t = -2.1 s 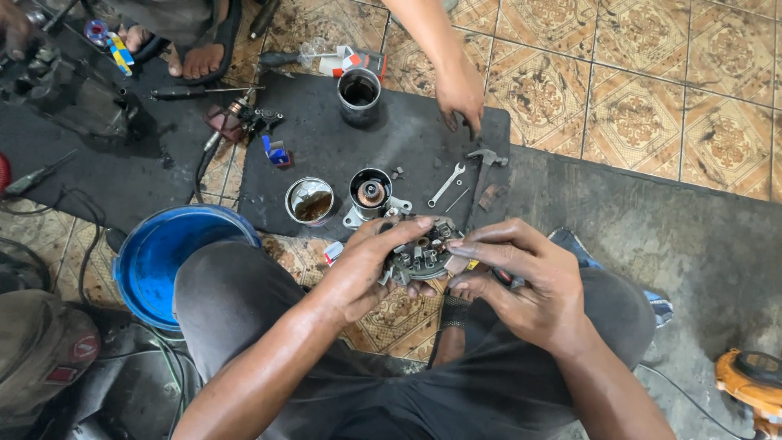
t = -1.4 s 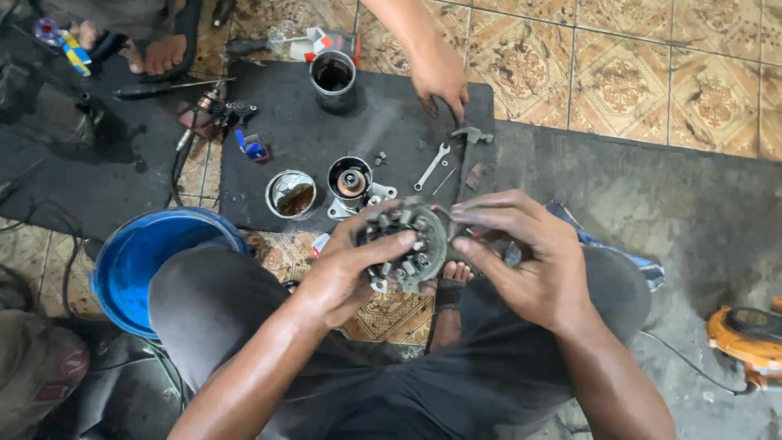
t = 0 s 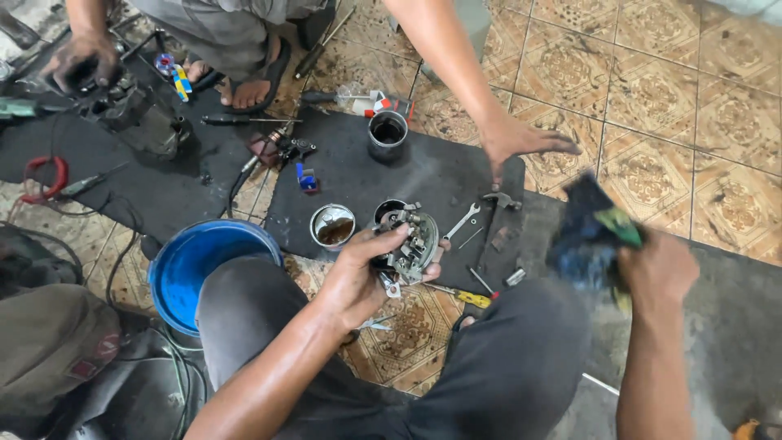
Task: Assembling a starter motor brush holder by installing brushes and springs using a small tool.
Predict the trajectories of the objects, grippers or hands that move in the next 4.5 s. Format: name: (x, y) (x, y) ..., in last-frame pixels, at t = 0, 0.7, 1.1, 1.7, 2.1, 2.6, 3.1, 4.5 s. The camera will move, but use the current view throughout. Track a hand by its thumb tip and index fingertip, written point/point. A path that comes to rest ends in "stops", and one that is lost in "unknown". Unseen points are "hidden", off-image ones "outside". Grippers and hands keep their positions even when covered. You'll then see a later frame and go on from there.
round metal brush holder plate: (409, 244) (395, 235) (399, 240) (406, 244) (404, 242) (405, 242) (408, 251) (405, 259)
dark blue rag: (590, 238) (84, 153) stops
small dark metal spring: hidden hidden hidden (437, 238) (442, 237) (454, 235) hidden hidden
left hand: (400, 232)/(423, 225) (387, 221)/(412, 215) (392, 232)/(407, 223) (400, 230)/(418, 231) (397, 230)/(412, 223) (400, 232)/(414, 228) (408, 235)/(420, 237) (410, 239)/(427, 221)
right hand: (631, 250)/(634, 228) (477, 144)/(486, 107) (435, 271)/(439, 245) (440, 267)/(442, 244) (448, 262)/(455, 245) (455, 266)/(471, 248) (433, 274)/(439, 242) (435, 277)/(430, 271)

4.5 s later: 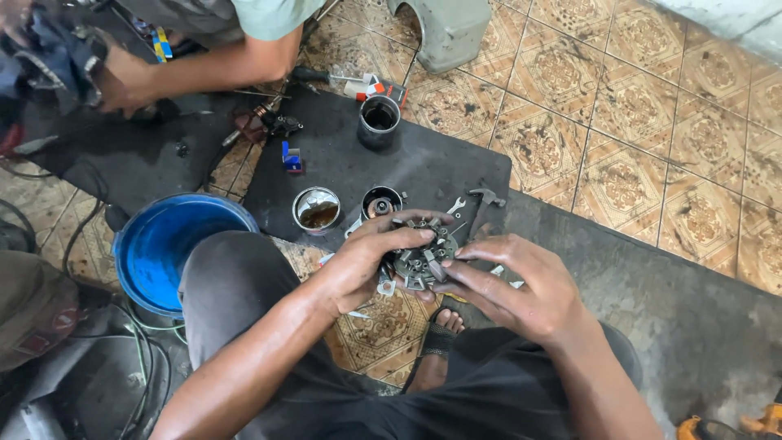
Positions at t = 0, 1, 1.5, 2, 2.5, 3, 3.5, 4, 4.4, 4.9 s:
left hand: (428, 233)/(442, 216) (444, 278)/(448, 219) (440, 285)/(450, 223) (433, 283)/(449, 222) (435, 293)/(456, 226) (435, 285)/(453, 220) (433, 283)/(448, 219) (436, 286)/(453, 221) (437, 287)/(454, 222) (440, 295)/(459, 227)
right hand: (454, 276)/(451, 269) (446, 290)/(470, 258) (474, 273)/(473, 268) (472, 273)/(465, 269) (467, 272)/(463, 268) (463, 268)/(461, 267) (461, 269)/(460, 266) (463, 271)/(461, 268) (463, 269)/(460, 267) (467, 275)/(463, 272)

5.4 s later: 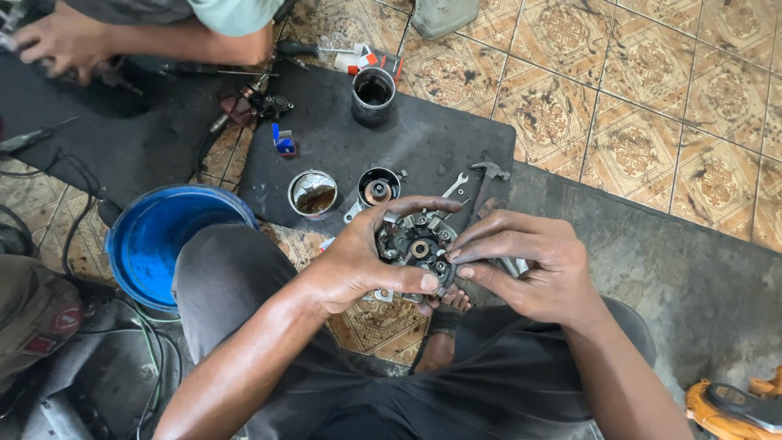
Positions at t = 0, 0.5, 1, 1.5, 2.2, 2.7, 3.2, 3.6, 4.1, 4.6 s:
round metal brush holder plate: (420, 249) (420, 249) (421, 252) (421, 256) (425, 259) (426, 263) stops
left hand: (430, 288)/(450, 212) (430, 289)/(451, 212) (431, 290)/(455, 218) (430, 291)/(457, 225) (430, 293)/(456, 229) (429, 290)/(459, 231) (427, 292)/(462, 231) (422, 302)/(466, 231) (417, 300)/(463, 224) (420, 302)/(462, 232)
right hand: (460, 265)/(457, 264) (459, 265)/(455, 262) (454, 263)/(450, 259) (453, 268)/(448, 258) (454, 272)/(444, 268) (460, 275)/(450, 274) (461, 283)/(453, 278) (469, 287)/(456, 285) (469, 290)/(458, 290) (471, 291)/(459, 296)

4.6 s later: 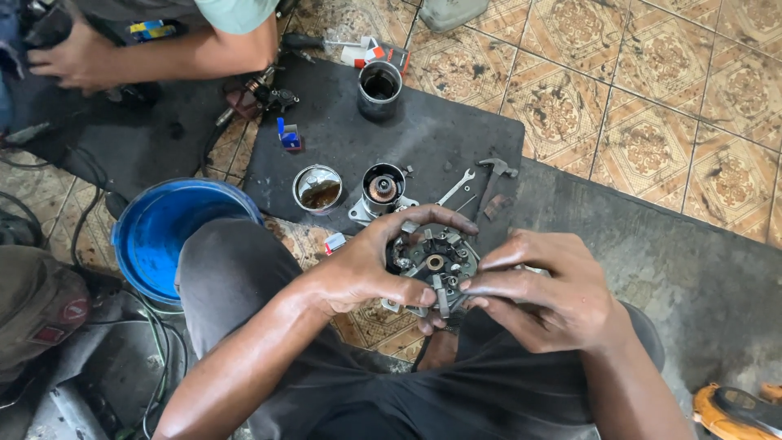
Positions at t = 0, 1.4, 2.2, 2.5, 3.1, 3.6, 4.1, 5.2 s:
small dark metal spring: (459, 299) (460, 285) (464, 280) (462, 280) (460, 279) (458, 279) hidden hidden
left hand: (425, 298)/(469, 228) (433, 286)/(468, 221) (430, 284)/(465, 214) (432, 279)/(466, 213) (436, 270)/(463, 210) (434, 281)/(463, 217) (434, 283)/(465, 219) (429, 280)/(463, 215)
right hand: (477, 288)/(464, 293) (473, 270)/(467, 272) (477, 266)/(473, 263) (477, 265)/(470, 262) (475, 266)/(470, 264) (474, 265)/(466, 262) (472, 267)/(458, 275) (487, 266)/(476, 266)

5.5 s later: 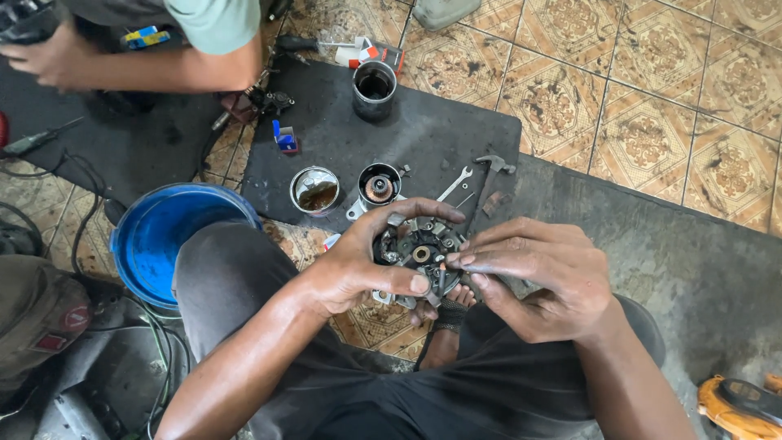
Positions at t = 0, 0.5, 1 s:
left hand: (417, 287)/(456, 217) (415, 286)/(454, 219) (401, 291)/(450, 221)

